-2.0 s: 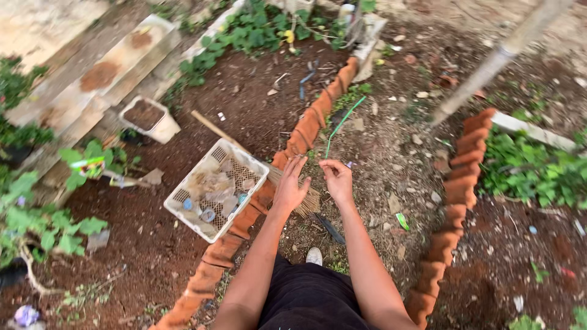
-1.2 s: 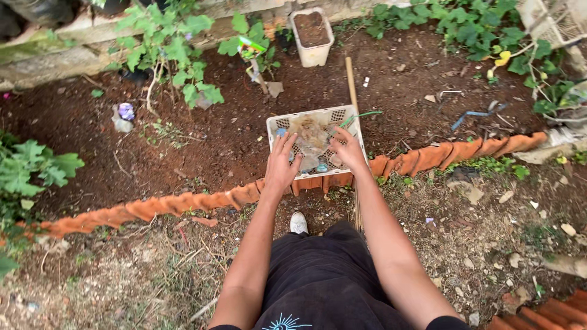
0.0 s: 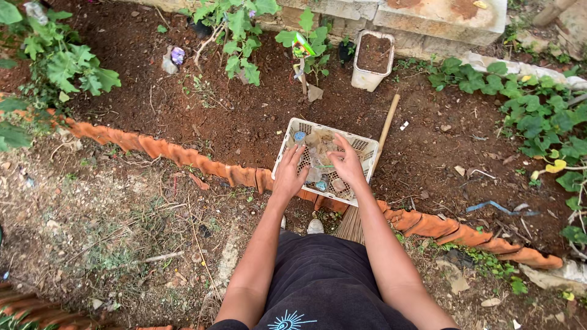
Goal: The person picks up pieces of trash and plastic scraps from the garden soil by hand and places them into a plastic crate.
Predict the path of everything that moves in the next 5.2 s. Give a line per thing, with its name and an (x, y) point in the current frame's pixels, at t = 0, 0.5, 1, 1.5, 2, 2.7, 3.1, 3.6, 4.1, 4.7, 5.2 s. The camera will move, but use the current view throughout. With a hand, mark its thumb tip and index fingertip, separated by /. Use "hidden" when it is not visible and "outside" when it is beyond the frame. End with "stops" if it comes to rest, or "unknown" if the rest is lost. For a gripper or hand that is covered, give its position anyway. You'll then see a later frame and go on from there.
left hand: (307, 168)/(301, 146) (274, 172)/(264, 151) (212, 187)/(194, 171) (116, 232)/(90, 223) (66, 262)/(35, 258) (7, 215)/outside outside outside outside outside outside
right hand: (329, 154)/(337, 133) (289, 155)/(289, 131) (225, 163)/(220, 142) (127, 208)/(111, 189) (53, 243)/(33, 227) (5, 203)/outside outside outside outside outside outside

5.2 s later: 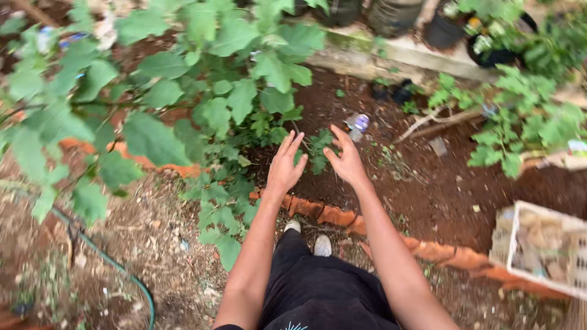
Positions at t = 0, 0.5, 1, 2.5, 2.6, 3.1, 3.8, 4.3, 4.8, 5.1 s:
clear plastic cup: (355, 135) (355, 135) (355, 135) (355, 135) (358, 133) (368, 134) (430, 117) (446, 101) (462, 128) (513, 177)
left hand: (305, 157)/(300, 133) (384, 159)/(386, 135) (389, 139)/(389, 116) (343, 150)/(343, 138) (344, 150)/(344, 138) (349, 152)/(349, 137) (396, 141)/(400, 116) (418, 133)/(434, 108) (423, 150)/(445, 122) (464, 188)/(495, 167)
right hand: (325, 150)/(333, 126) (402, 166)/(422, 145) (425, 141)/(439, 122) (346, 149)/(354, 142) (346, 150)/(354, 144) (355, 153)/(365, 145) (410, 145)/(423, 129) (419, 135)/(437, 112) (428, 156)/(452, 136) (467, 194)/(500, 182)

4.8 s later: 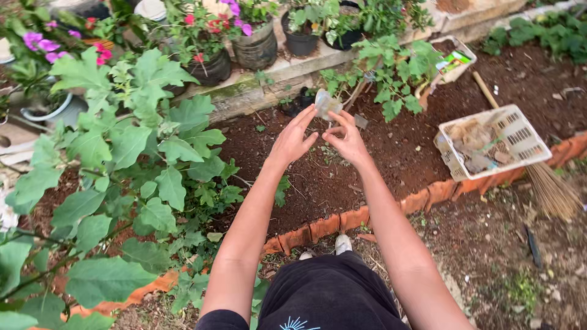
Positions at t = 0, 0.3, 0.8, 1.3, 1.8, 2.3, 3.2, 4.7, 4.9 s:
clear plastic cup: (327, 105) (379, 114) (498, 155) outside outside outside (572, 114) hidden hidden
left hand: (316, 136)/(314, 108) (360, 142)/(366, 115) (483, 175)/(502, 149) (560, 223)/outside outside outside (566, 89)/(550, 101) outside outside
right hand: (324, 136)/(329, 112) (369, 143)/(382, 121) (482, 183)/(496, 167) outside outside outside (566, 76)/(561, 86) (407, 284)/(402, 278) (383, 299)/(384, 290)

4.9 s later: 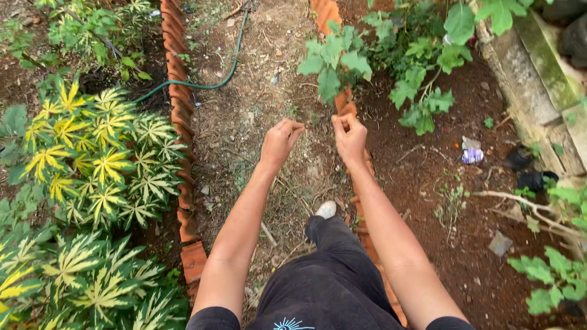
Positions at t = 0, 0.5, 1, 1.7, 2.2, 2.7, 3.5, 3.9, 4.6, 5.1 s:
purple and white plastic wrapper: (472, 156) (472, 156) (472, 156) (472, 156) (472, 156) (472, 156) (472, 156) (430, 128) (442, 120) (464, 101)
left hand: (302, 130)/(299, 127) (304, 51)/(305, 46) (367, 10)/outside (415, 50)/(433, 45) (416, 66)/(432, 62) (414, 74)/(430, 70) (416, 107)/(428, 103) (410, 115)/(420, 112) (409, 113)/(420, 110) (423, 89)/(437, 85)
right hand: (335, 117)/(338, 125) (338, 52)/(342, 43) (396, 25)/(410, 17) (436, 83)/(456, 81) (434, 90)/(453, 90) (443, 95)/(461, 95) (420, 124)/(430, 127) (407, 139)/(413, 140) (416, 130)/(429, 130) (434, 115)/(450, 115)

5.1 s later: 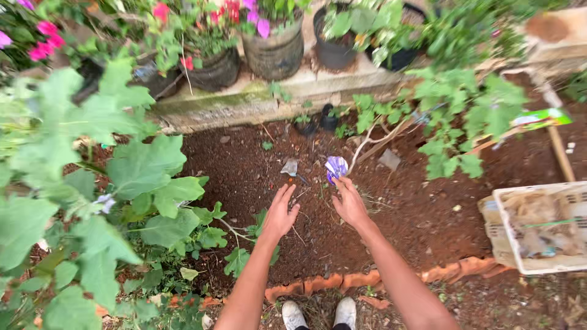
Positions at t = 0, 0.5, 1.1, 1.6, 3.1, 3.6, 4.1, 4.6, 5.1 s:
purple and white plastic wrapper: (337, 169) (368, 154) (504, 228) outside outside outside outside outside (573, 247)
left hand: (297, 206)/(291, 185) (333, 228)/(322, 190) (467, 293)/(483, 250) outside outside outside outside outside outside
right hand: (334, 196)/(335, 176) (371, 213)/(372, 183) (499, 308)/(527, 285) outside outside outside outside outside outside

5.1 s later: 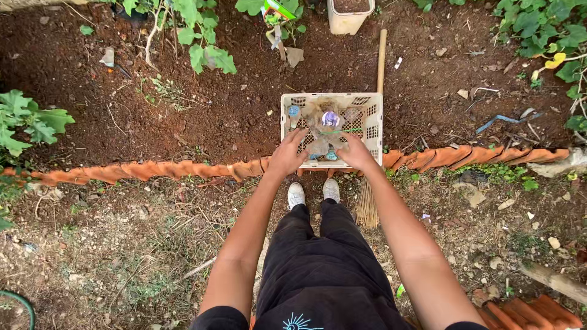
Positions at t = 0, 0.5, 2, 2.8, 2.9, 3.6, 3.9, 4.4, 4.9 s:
left hand: (306, 153)/(305, 129) (304, 127)/(299, 98) (63, 318)/(56, 314) outside outside outside outside outside outside
right hand: (337, 153)/(339, 134) (326, 121)/(331, 95) (72, 275)/(59, 264) outside outside outside outside outside outside

